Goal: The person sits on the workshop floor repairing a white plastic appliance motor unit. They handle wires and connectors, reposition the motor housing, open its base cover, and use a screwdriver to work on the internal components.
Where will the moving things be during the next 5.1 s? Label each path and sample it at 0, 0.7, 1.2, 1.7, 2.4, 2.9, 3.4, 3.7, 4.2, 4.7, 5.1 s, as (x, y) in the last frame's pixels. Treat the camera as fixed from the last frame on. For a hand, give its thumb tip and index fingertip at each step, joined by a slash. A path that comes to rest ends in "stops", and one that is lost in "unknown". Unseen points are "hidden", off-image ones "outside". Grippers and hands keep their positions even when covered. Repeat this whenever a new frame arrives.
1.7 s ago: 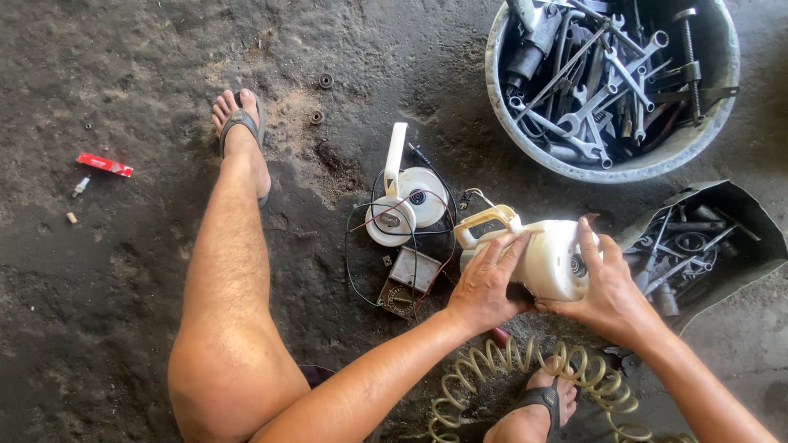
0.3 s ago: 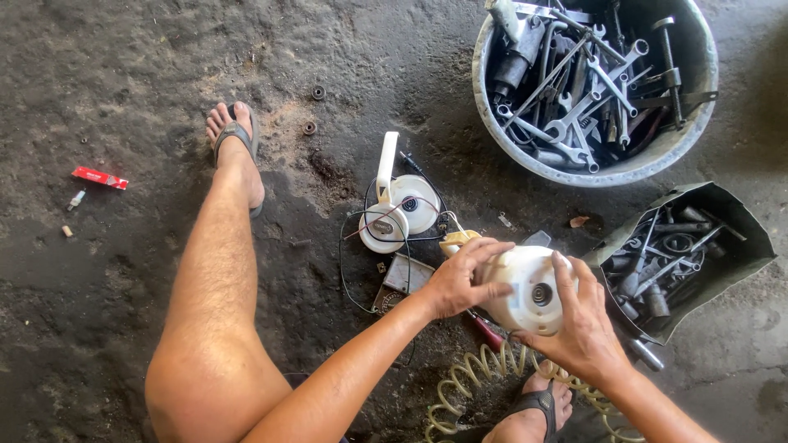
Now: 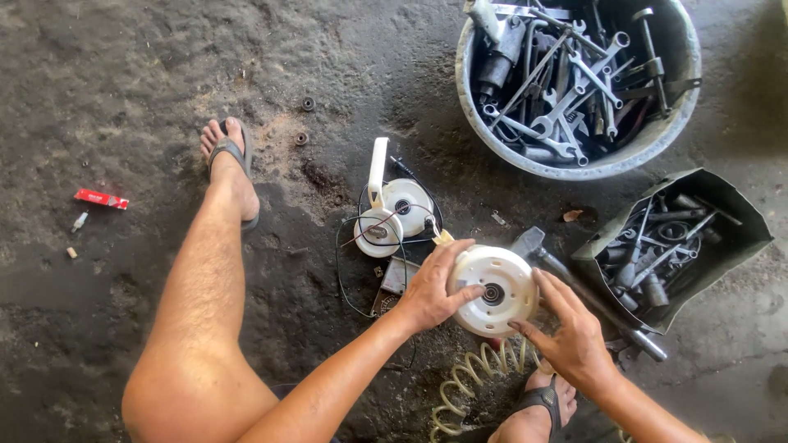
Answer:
round white base cover: (494, 293) (483, 297) (474, 297) (469, 297) (448, 294) (461, 295) (464, 293) (461, 294) (450, 308) stops
left hand: (486, 293)/(470, 241) (475, 353)/(493, 262) (487, 341)/(481, 259) (492, 319)/(458, 233) (475, 312)/(435, 238) (476, 338)/(456, 238) (479, 345)/(463, 238) (477, 344)/(463, 241) (479, 295)/(423, 241) (483, 304)/(425, 245) (472, 331)/(444, 244)
right hand: (515, 325)/(540, 265) (511, 321)/(513, 260) (490, 339)/(498, 258) (482, 342)/(488, 256) (480, 340)/(493, 255) (480, 339)/(484, 254) (482, 332)/(486, 255) (475, 312)/(472, 251) (470, 326)/(478, 261) (472, 359)/(491, 273) (473, 352)/(494, 272)

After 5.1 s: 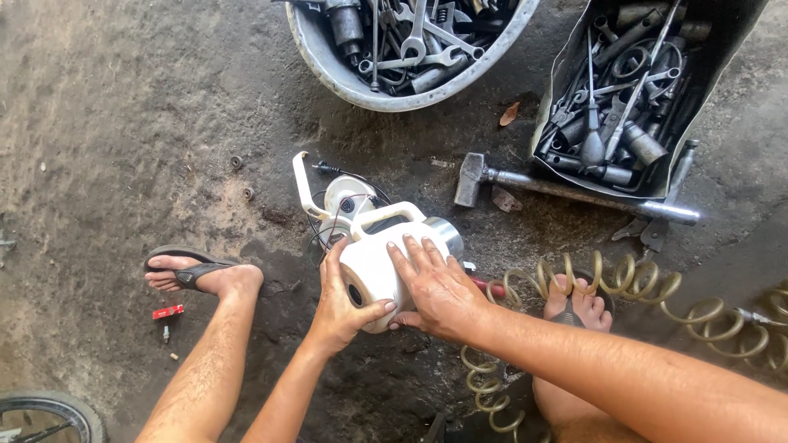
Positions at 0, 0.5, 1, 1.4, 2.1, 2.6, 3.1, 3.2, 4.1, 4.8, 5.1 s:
white plastic kettle body: (394, 260) (393, 261) (393, 262) (392, 265) (392, 262) (398, 254) (397, 254) (397, 254) (412, 262) (418, 258) (406, 268)
round white base cover: (362, 289) (366, 290) (370, 291) (371, 292) (369, 291) (373, 276) (373, 276) (373, 277) (380, 277) (390, 282) (345, 290)
left hand: (392, 306)/(342, 238) (402, 303)/(345, 240) (411, 303)/(347, 240) (412, 303)/(345, 243) (411, 301)/(347, 242) (412, 314)/(340, 228) (413, 313)/(350, 228) (410, 312)/(350, 229) (401, 324)/(358, 227) (425, 323)/(360, 235) (339, 326)/(336, 239)
right hand: (394, 326)/(395, 242) (410, 326)/(396, 240) (404, 327)/(400, 240) (406, 321)/(398, 239) (411, 317)/(398, 239) (415, 313)/(399, 225) (420, 307)/(398, 226) (421, 308)/(399, 227) (426, 253)/(409, 219) (426, 265)/(406, 222) (431, 257)/(416, 220)

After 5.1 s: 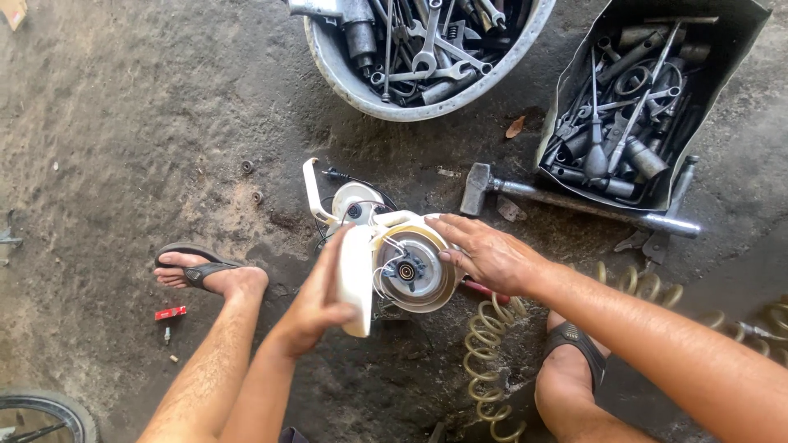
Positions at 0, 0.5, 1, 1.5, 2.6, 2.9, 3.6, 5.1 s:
white plastic kettle body: (416, 265) (420, 265) (419, 265) (422, 265) (416, 266) (416, 265) (420, 264) (432, 251)
round white base cover: (357, 281) (339, 283) (346, 279) (331, 290) (351, 286) (348, 284) (347, 281) (411, 269)
left hand: (352, 313)/(350, 232) (291, 293)/(351, 255) (319, 294)/(352, 242) (267, 299)/(353, 240) (339, 314)/(352, 235) (326, 306)/(349, 238) (321, 302)/(349, 237) (453, 297)/(377, 235)

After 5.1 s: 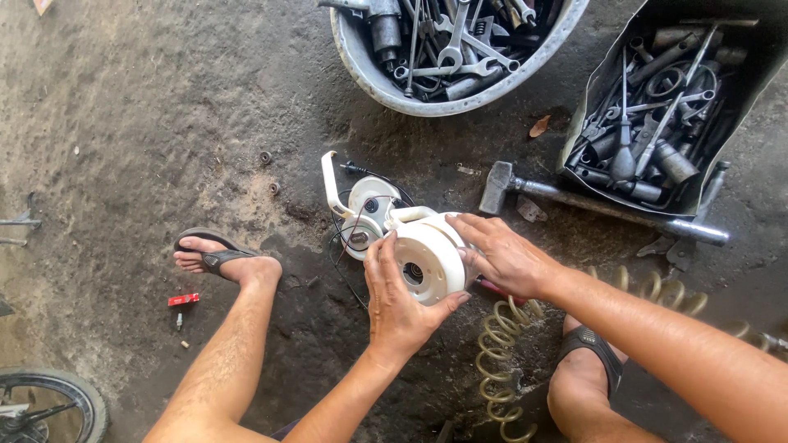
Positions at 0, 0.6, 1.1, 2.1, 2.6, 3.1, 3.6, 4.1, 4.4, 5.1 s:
white plastic kettle body: (443, 250) (441, 249) (451, 243) (454, 241) (468, 245) (467, 244) (469, 246) (466, 249) stops
round white base cover: (422, 267) (426, 264) (453, 244) (462, 245) (500, 245) (507, 245) (507, 249) (500, 255) stops
left hand: (464, 297)/(390, 231) (466, 296)/(399, 224) (432, 263)/(394, 223) (428, 263)/(415, 231) (433, 269)/(444, 211) (442, 263)/(447, 209) (443, 261)/(452, 217) (433, 247)/(435, 221) (434, 254)/(436, 222) (427, 265)/(432, 226)
right hand: (460, 254)/(451, 217) (453, 257)/(447, 218) (474, 229)/(469, 197) (445, 299)/(428, 204) (482, 310)/(460, 205) (468, 298)/(471, 196) (469, 299)/(462, 210) (466, 307)/(451, 214) (463, 314)/(440, 217) (456, 309)/(442, 209)

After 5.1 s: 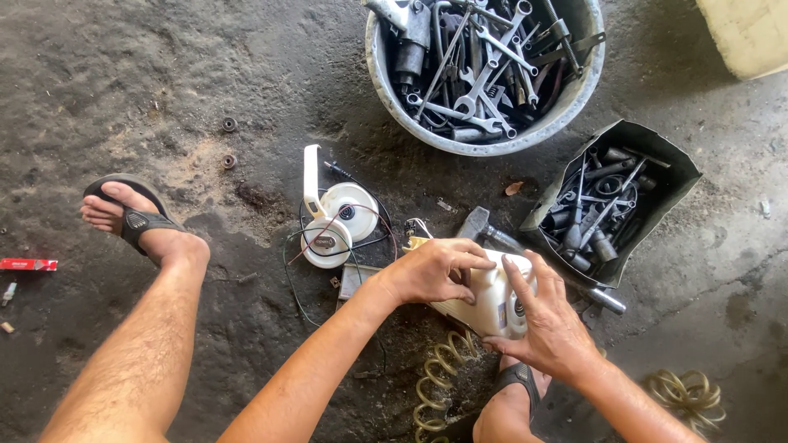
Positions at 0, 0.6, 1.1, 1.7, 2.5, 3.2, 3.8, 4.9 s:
white plastic kettle body: (480, 294) (462, 296) (452, 287) (454, 293) (455, 289) (439, 234) (432, 199) (438, 262)
round white base cover: (515, 299) (478, 298) (455, 290) (458, 298) (459, 292) (446, 234) (438, 198) (443, 265)
left hand: (471, 302)/(494, 266) (462, 311)/(449, 264) (441, 294)/(438, 248) (449, 347)/(457, 248) (363, 248)/(341, 222) (412, 230)/(402, 221) (401, 198)/(388, 180) (381, 319)/(335, 270)
right hand: (487, 347)/(502, 252) (471, 351)/(511, 249) (476, 338)/(503, 255) (488, 339)/(499, 259) (515, 269)/(505, 251) (460, 214)/(461, 195) (450, 183)/(456, 156) (460, 257)/(472, 227)

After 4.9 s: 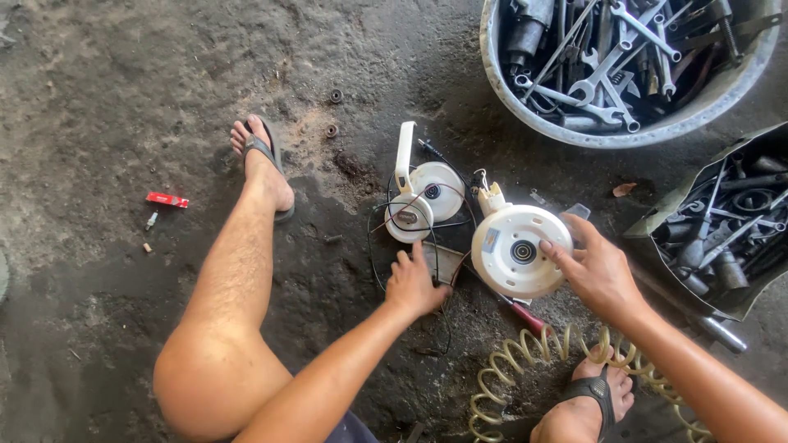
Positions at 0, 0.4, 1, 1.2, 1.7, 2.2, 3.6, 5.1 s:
analog multimeter with leads: (436, 269) (432, 274) (334, 255) (333, 262) stops
red-handled screwdriver: (522, 313) (522, 313) (522, 313) (522, 313) (522, 313) (535, 315) (562, 367) (777, 384)
left hand: (448, 293)/(413, 239) (449, 306)/(411, 251) (355, 275)/(315, 234) (389, 273)/(370, 229) (413, 255)/(412, 245) (407, 249)/(408, 243) (422, 243)/(419, 236) (529, 302)/(518, 298)
right hand: (542, 245)/(563, 218) (558, 242)/(572, 220) (555, 237)/(572, 214) (554, 241)/(572, 213) (609, 239)/(621, 230) (553, 330)/(553, 310) (547, 359)/(547, 331) (641, 337)/(670, 306)

